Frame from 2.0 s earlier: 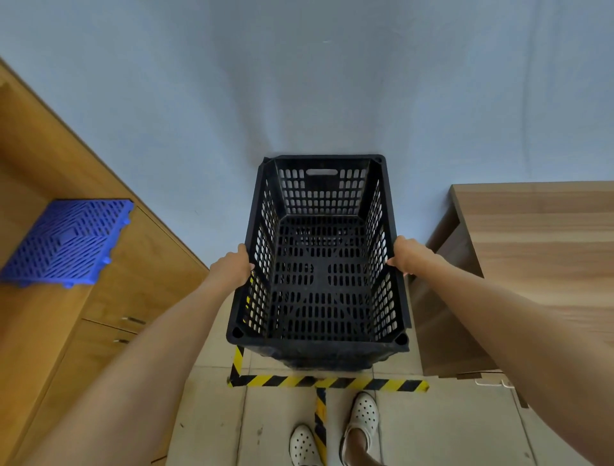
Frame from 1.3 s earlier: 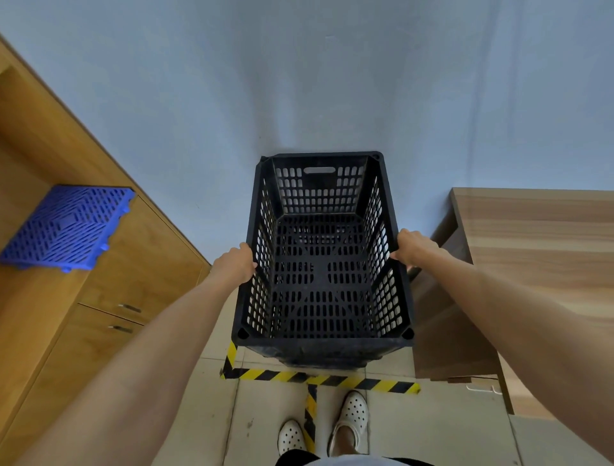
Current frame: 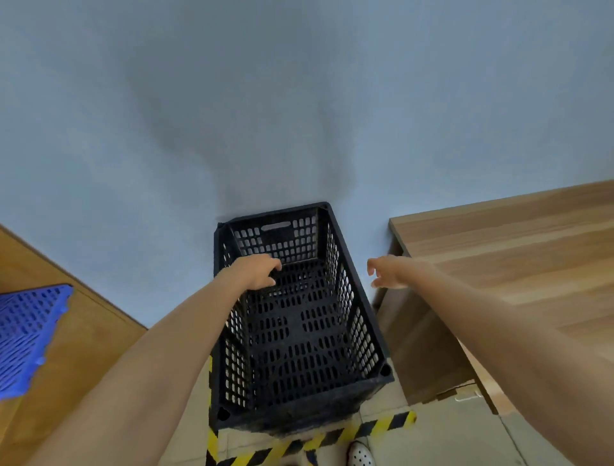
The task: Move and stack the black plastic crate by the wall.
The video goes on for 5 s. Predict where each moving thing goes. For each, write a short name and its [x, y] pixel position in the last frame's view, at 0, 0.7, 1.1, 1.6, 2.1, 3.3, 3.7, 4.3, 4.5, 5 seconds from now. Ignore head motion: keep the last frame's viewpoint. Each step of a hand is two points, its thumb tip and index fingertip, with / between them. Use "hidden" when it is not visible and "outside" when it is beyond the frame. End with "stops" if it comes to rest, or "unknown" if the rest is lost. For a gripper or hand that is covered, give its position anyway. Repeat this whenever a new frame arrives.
left hand: [274, 280]/[280, 266] [386, 294]/[406, 290] outside unknown
right hand: [372, 283]/[371, 272] [452, 408]/[461, 398] outside unknown

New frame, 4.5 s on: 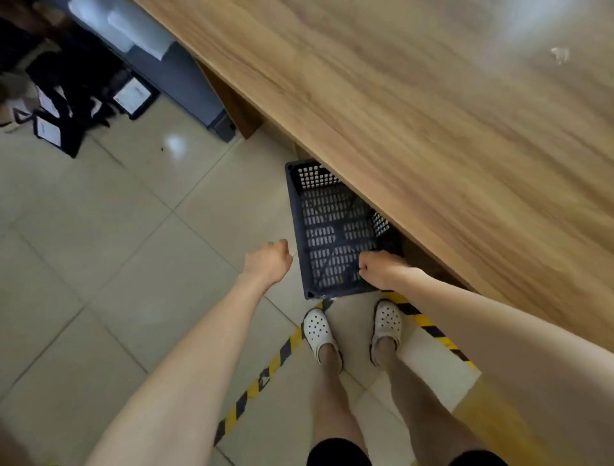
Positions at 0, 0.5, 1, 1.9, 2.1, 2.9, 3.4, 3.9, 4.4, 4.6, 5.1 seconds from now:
black plastic crate with torn white label: [336, 233] [336, 233] [343, 223] [293, 270] [260, 281] [124, 287] [39, 350] outside outside outside hidden
left hand: [283, 250]/[280, 252] [295, 246]/[291, 244] [315, 244]/[293, 234] [244, 274]/[230, 266] [202, 292]/[185, 286] outside outside outside unknown
right hand: [364, 265]/[367, 271] [377, 249]/[389, 236] [383, 241]/[393, 222] [343, 261]/[350, 258] [312, 257]/[317, 256] [83, 187]/[99, 179] outside outside outside unknown

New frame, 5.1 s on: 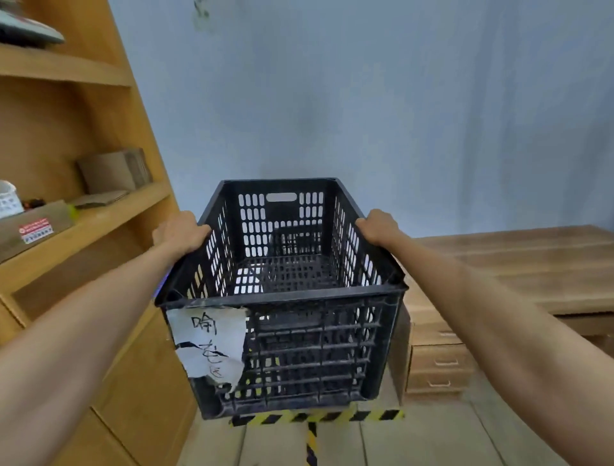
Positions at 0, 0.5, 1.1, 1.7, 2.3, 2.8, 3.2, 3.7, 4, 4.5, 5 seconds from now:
black plastic crate with torn white label: [286, 293] [303, 239] [296, 217] [296, 219] [299, 219] [298, 218] [300, 216] [309, 208] [306, 208] [310, 201] [320, 200]
left hand: [207, 226]/[192, 233] [247, 195]/[239, 203] [253, 193]/[249, 198] [255, 193]/[249, 196] [258, 196]/[251, 200] [256, 195]/[251, 199] [270, 201]/[257, 195] [347, 191]/[331, 190] [345, 190]/[331, 191] stops
right hand: [360, 221]/[365, 228] [359, 191]/[365, 197] [336, 189]/[339, 192] [332, 188]/[337, 191] [335, 190]/[342, 189] [337, 192]/[343, 192] [333, 191]/[340, 190] [349, 186]/[344, 176] [338, 192]/[327, 178] [335, 186]/[327, 187] [339, 182]/[327, 183]

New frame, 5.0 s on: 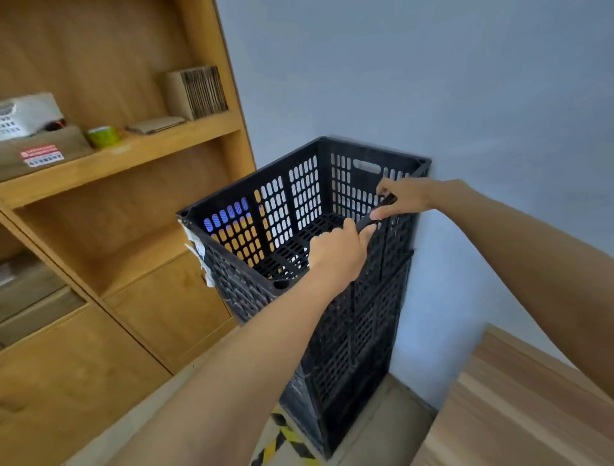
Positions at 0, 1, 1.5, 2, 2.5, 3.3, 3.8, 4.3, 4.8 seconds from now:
black plastic crate with torn white label: [307, 235] [305, 235] [283, 239] [268, 257] [284, 265] [280, 262] [234, 260] [237, 259] [229, 234]
left hand: [369, 228]/[343, 233] [326, 213]/[310, 245] [302, 231]/[290, 246] [277, 247]/[267, 266] [241, 271]/[256, 265] [217, 257]/[252, 234] [207, 235]/[191, 252] [211, 239]/[202, 248] [211, 209]/[196, 220]
right hand: [367, 215]/[378, 196] [341, 219]/[358, 199] [327, 231]/[360, 218] [302, 254]/[353, 240] [326, 253]/[361, 240] [308, 256]/[356, 264] [243, 262]/[300, 279] [248, 258]/[296, 278] [237, 234]/[270, 257]

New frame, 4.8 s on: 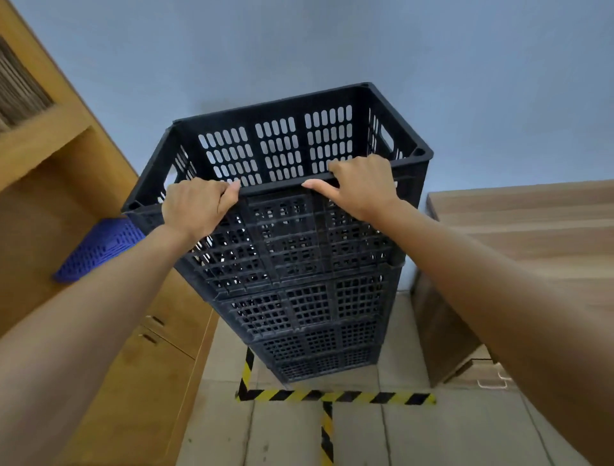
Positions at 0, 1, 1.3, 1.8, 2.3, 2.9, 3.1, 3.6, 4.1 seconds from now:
black plastic crate with torn white label: [283, 192] [245, 182] [251, 182] [265, 172] [279, 168] [251, 160] [249, 158] [255, 155] [260, 159]
left hand: [237, 179]/[214, 208] [209, 169]/[193, 183] [215, 174]/[196, 187] [234, 162]/[210, 179] [261, 156]/[236, 173] [229, 151]/[212, 161] [228, 151]/[210, 161] [236, 144]/[213, 159] [236, 153]/[217, 161]
right hand: [305, 181]/[348, 187] [273, 196]/[292, 169] [276, 195]/[297, 168] [294, 183]/[312, 156] [316, 172]/[340, 147] [283, 175]/[309, 154] [280, 174]/[308, 153] [293, 167]/[314, 145] [285, 167]/[313, 154]

